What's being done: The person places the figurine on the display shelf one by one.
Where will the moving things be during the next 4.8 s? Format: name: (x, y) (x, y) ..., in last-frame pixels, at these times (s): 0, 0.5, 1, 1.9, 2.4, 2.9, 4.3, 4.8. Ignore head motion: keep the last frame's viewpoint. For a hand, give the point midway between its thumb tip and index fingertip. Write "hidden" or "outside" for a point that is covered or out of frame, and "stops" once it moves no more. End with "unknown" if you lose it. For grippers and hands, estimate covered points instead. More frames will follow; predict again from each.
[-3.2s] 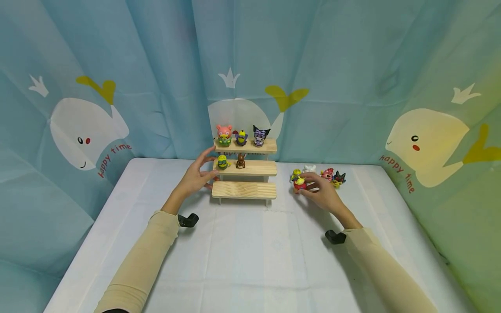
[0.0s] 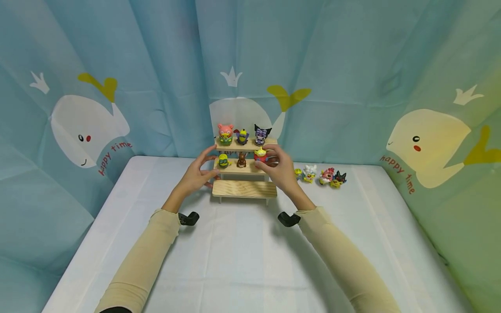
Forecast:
right hand: (268, 155) (265, 155) (264, 155) (274, 157) (297, 165) (328, 172) (353, 174) (350, 175)

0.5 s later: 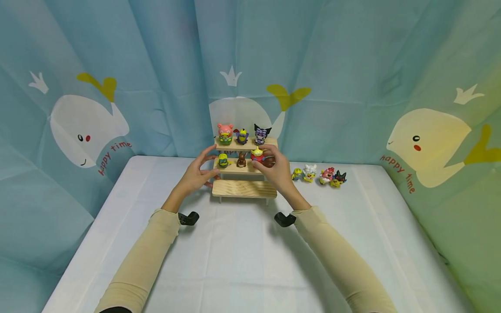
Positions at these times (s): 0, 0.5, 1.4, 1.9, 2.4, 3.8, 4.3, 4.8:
right hand: (265, 155) (264, 155) (274, 157) (297, 165) (328, 172) (353, 173) (350, 175) (349, 177)

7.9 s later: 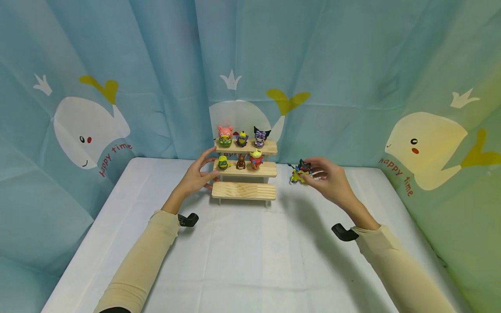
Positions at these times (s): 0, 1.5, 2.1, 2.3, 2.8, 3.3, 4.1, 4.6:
yellow figurine with black hood: (302, 170) (270, 163) stops
right hand: (313, 170) (280, 162) (280, 161) (279, 162) (279, 161) (280, 161) (309, 167) (339, 176)

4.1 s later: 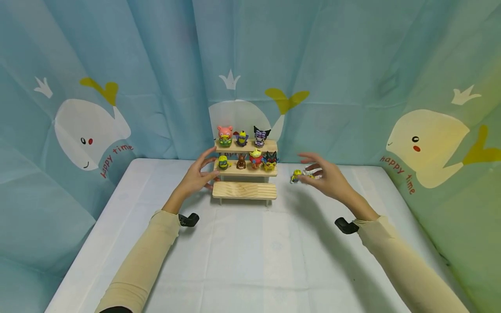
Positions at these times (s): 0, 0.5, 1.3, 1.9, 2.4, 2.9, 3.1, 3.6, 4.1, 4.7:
right hand: (309, 167) (339, 174) (352, 182) (345, 170) (339, 172) (337, 174) (337, 174) (337, 172) (340, 172) (342, 171)

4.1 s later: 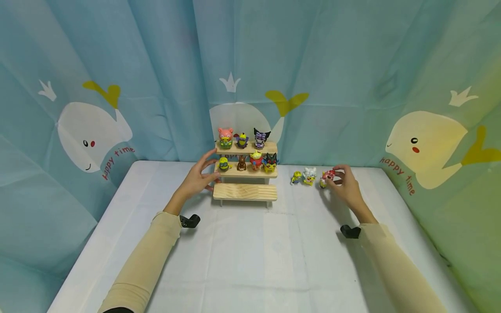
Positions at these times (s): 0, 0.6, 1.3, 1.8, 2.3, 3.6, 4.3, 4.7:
pink bear figurine: (327, 177) (329, 176) (316, 174) (285, 174) (255, 176) (226, 182) stops
right hand: (340, 174) (342, 172) (330, 172) (296, 172) (265, 173) (236, 179) stops

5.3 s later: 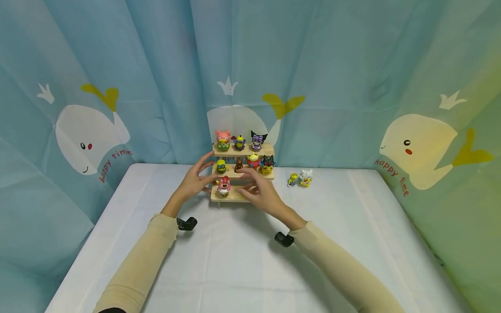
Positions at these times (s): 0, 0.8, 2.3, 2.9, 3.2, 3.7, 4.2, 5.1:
right hand: (247, 181) (268, 181) (317, 179) (322, 171) (320, 173) (315, 175) stops

